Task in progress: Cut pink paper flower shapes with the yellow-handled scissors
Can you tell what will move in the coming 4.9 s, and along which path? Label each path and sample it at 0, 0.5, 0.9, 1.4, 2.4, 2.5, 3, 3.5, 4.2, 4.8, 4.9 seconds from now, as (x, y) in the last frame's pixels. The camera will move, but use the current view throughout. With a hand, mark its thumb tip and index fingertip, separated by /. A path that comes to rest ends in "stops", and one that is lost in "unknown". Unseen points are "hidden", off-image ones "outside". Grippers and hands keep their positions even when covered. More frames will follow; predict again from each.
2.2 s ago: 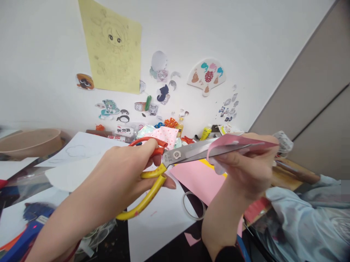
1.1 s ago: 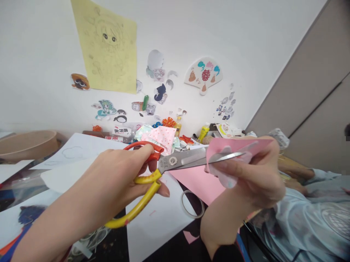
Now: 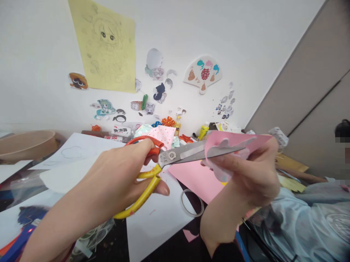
yellow and red handled scissors: (172, 156) (146, 137) (127, 121) (125, 119) (169, 142) (170, 143) (165, 140) (161, 140) (153, 140) (153, 133) (146, 127)
pink paper with flower template: (231, 148) (224, 135) (182, 136) (166, 140) (208, 119) (213, 118) (209, 119) (202, 120) (163, 168) (162, 157) (161, 148)
left hand: (152, 174)/(148, 162) (141, 156)/(136, 151) (164, 142)/(143, 147) (150, 137)/(128, 145) (171, 157)/(150, 143) (174, 157)/(153, 145) (168, 152)/(149, 144) (159, 156)/(144, 150) (162, 159)/(144, 155) (157, 150)/(143, 149) (154, 144)/(137, 145)
right hand: (208, 154)/(225, 167) (203, 136)/(218, 155) (167, 138)/(175, 148) (153, 142)/(163, 151) (206, 118)/(206, 123) (211, 116)/(210, 123) (211, 117)/(210, 126) (202, 118)/(202, 126) (154, 166)/(164, 169) (155, 156)/(158, 157) (154, 151)/(155, 151)

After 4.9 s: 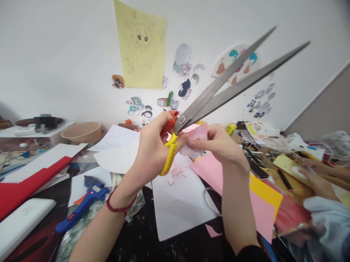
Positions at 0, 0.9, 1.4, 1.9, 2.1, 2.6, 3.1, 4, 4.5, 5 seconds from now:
yellow and red handled scissors: (183, 119) (182, 118) (152, 113) (144, 111) (138, 107) (137, 104) (135, 107) (139, 112) (141, 112) (144, 111)
pink paper with flower template: (195, 140) (190, 139) (191, 133) (189, 130) stops
left hand: (189, 136)/(175, 135) (194, 140)/(176, 137) (188, 129)/(165, 131) (187, 123)/(166, 126) (183, 122)/(162, 127) (184, 121)/(165, 127) (182, 120)/(163, 124) (185, 121)/(164, 129) (186, 123)/(166, 126) (187, 124)/(169, 126)
right hand: (188, 143)/(187, 143) (189, 143)/(195, 151) (189, 138)/(193, 142) (193, 144)/(194, 126) (200, 141)/(208, 117) (201, 137)/(212, 119) (202, 140)/(209, 118) (206, 137)/(204, 133) (207, 134)/(206, 134) (201, 132)/(200, 135)

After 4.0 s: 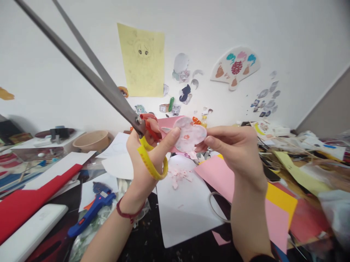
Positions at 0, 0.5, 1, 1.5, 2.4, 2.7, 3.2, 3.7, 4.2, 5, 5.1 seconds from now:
yellow and red handled scissors: (138, 122) (140, 121) (143, 120) (144, 121) (142, 120) (141, 118) (147, 118) (163, 120) (162, 122) (160, 115) (160, 116)
pink paper with flower template: (185, 134) (186, 135) (184, 134) (184, 134) (185, 135) (185, 134) (186, 136) (193, 128) (192, 130) (188, 147) (189, 147)
left hand: (180, 128)/(162, 136) (182, 129)/(164, 132) (182, 130)/(166, 133) (182, 131)/(163, 132) (179, 129)/(163, 133) (178, 129)/(164, 134) (181, 130)/(166, 134) (198, 140)/(178, 141) (195, 139)/(181, 143) (193, 141)/(170, 139) (194, 143)/(170, 139)
right hand: (201, 141)/(199, 137) (203, 138)/(202, 138) (197, 137)/(196, 140) (196, 139)/(196, 139) (213, 130)/(203, 136) (199, 133)/(196, 144) (192, 136)/(197, 152) (200, 128)/(207, 153) (195, 133)/(204, 152) (190, 153)/(204, 166) (192, 153)/(204, 166)

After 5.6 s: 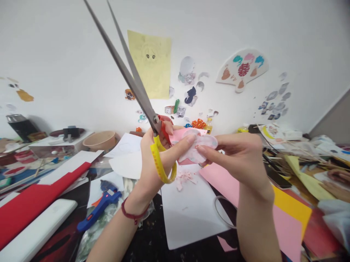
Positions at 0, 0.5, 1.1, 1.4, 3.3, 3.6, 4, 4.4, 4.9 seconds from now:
yellow and red handled scissors: (154, 121) (152, 122) (150, 121) (151, 121) (157, 120) (157, 120) (158, 120) (160, 120) (161, 120)
right hand: (197, 149)/(206, 162) (198, 150)/(204, 161) (198, 151)/(203, 161) (196, 151)/(201, 160) (197, 148)/(200, 158) (210, 143)/(210, 150) (204, 144)/(204, 146) (199, 145)/(199, 151) (200, 146)/(200, 151)

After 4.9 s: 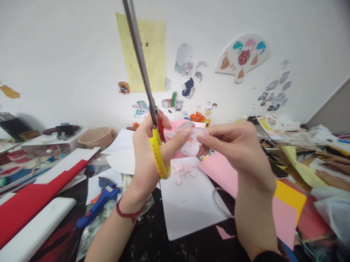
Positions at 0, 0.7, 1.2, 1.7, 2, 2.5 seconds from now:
yellow and red handled scissors: (154, 113) (156, 109) (156, 111) (152, 108) (157, 109) (164, 115)
pink paper with flower template: (186, 138) (202, 119) (205, 115) (194, 127) (191, 132) (190, 129)
left hand: (192, 132)/(166, 131) (188, 120)/(172, 130) (193, 130)/(172, 134) (189, 129)/(167, 136) (196, 135)/(170, 136) (192, 132)/(170, 136)
right hand: (197, 140)/(197, 145) (201, 124)/(205, 134) (204, 121)/(206, 132) (196, 134)/(200, 143) (193, 139)/(199, 148) (188, 143)/(191, 144)

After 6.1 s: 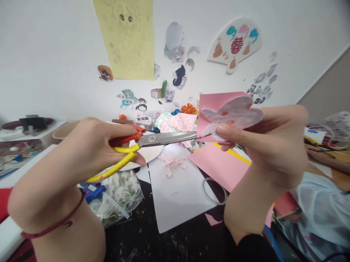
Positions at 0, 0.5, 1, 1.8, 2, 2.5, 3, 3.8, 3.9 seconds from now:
yellow and red handled scissors: (152, 139) hidden hidden (154, 102) (155, 103) (159, 104) (137, 106) (166, 108) (167, 108)
pink paper with flower template: (225, 115) (234, 110) (209, 103) (188, 115) (188, 116) (194, 115) (229, 106) (194, 118) (194, 117)
right hand: (215, 136)/(225, 135) (216, 132)/(230, 131) (199, 120)/(206, 127) (181, 132)/(189, 131) (182, 132)/(190, 135) (184, 130)/(190, 134) (213, 121)/(220, 128) (184, 135)/(196, 140) (184, 136)/(195, 139)

